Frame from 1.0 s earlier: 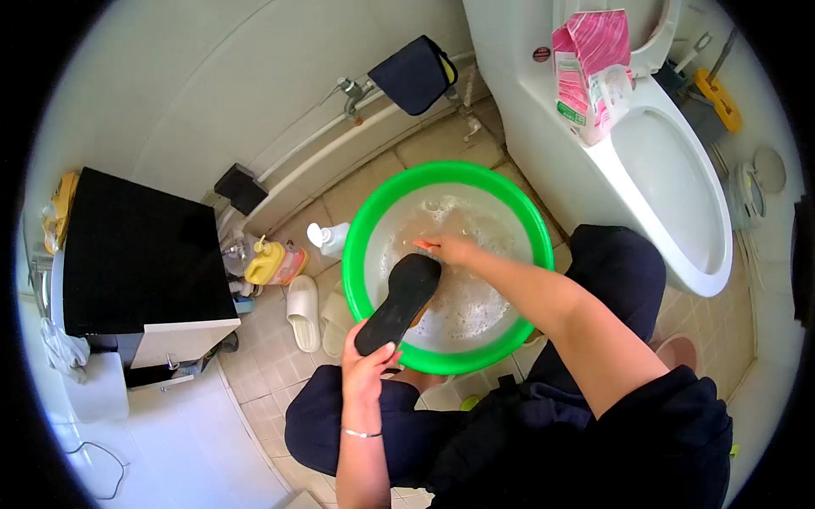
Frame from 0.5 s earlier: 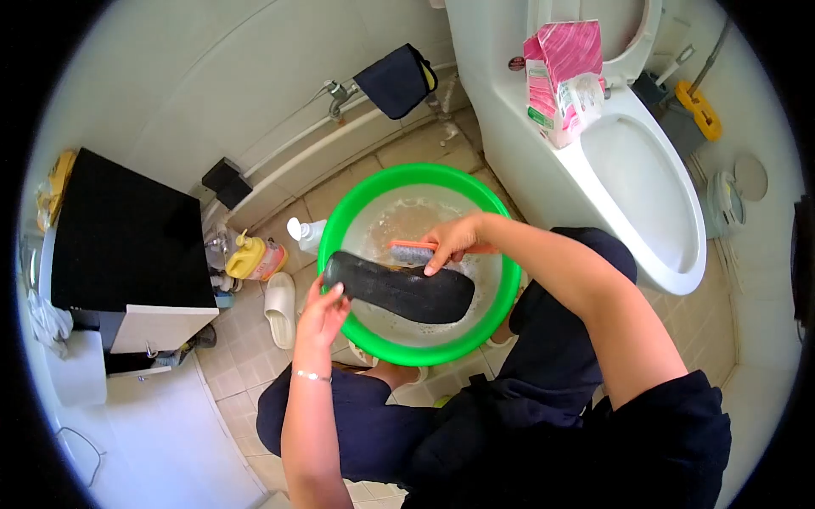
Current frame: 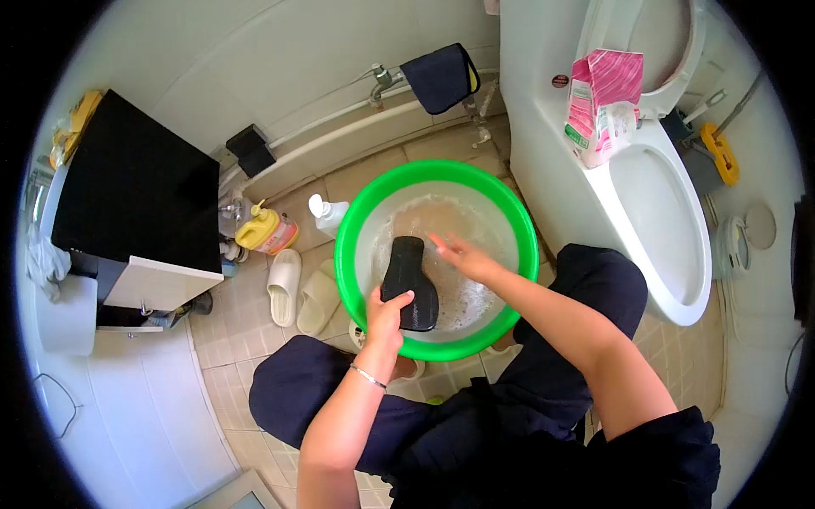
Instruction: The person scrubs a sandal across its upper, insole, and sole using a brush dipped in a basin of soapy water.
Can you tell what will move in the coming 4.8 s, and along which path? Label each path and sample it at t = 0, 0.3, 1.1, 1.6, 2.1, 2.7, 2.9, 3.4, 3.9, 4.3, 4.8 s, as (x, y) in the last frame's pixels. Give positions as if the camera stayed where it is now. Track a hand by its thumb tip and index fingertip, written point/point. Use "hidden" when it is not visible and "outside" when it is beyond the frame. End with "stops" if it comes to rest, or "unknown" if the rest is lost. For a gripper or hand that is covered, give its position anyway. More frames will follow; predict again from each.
brown sandal with tan straps and black sole: (409, 282) (406, 293) (404, 296) (407, 292) (408, 294) (407, 296) (406, 298) (385, 290) (411, 223) (401, 226) (314, 126)
orange scrub brush: (442, 244) (433, 250) (412, 249) (408, 285) (428, 248) (407, 281) (436, 250) (427, 241) (445, 192) (438, 190) (336, 68)
left hand: (415, 292)/(402, 280) (408, 306)/(399, 288) (407, 307)/(398, 287) (411, 308)/(401, 288) (411, 312)/(400, 290) (409, 310)/(400, 291) (405, 314)/(394, 291) (369, 292)/(381, 275) (363, 251)/(373, 238) (410, 241)/(391, 218) (317, 129)/(306, 129)
right hand: (438, 252)/(445, 237) (433, 262)/(422, 244) (407, 254)/(401, 247) (409, 293)/(397, 282) (431, 251)/(418, 233) (417, 298)/(395, 279) (435, 261)/(426, 244) (436, 272)/(419, 217) (419, 214)/(423, 186) (425, 213)/(428, 194) (355, 84)/(351, 67)

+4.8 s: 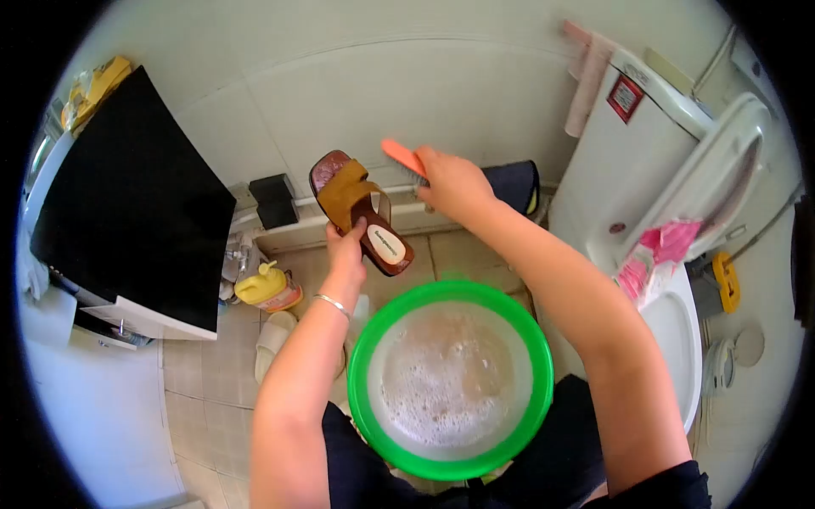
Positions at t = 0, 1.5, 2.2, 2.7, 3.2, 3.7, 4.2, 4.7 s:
brown sandal with tan straps and black sole: (359, 211) (432, 243) (425, 241) (441, 238) (435, 242) (415, 235) (432, 229) (392, 206)
orange scrub brush: (410, 162) (419, 198) (416, 198) (416, 197) (416, 195) (425, 176) (428, 177) (420, 156)
left hand: (363, 218)/(348, 211) (417, 249)/(418, 236) (419, 232)/(417, 218) (436, 233)/(445, 229) (426, 239)/(427, 229) (407, 236)/(402, 224) (432, 231)/(420, 218) (391, 217)/(376, 206)
right hand: (427, 190)/(427, 165) (438, 209)/(428, 191) (434, 209)/(425, 190) (432, 209)/(426, 190) (435, 211)/(424, 187) (430, 197)/(434, 171) (438, 194)/(436, 170) (427, 178)/(437, 159)

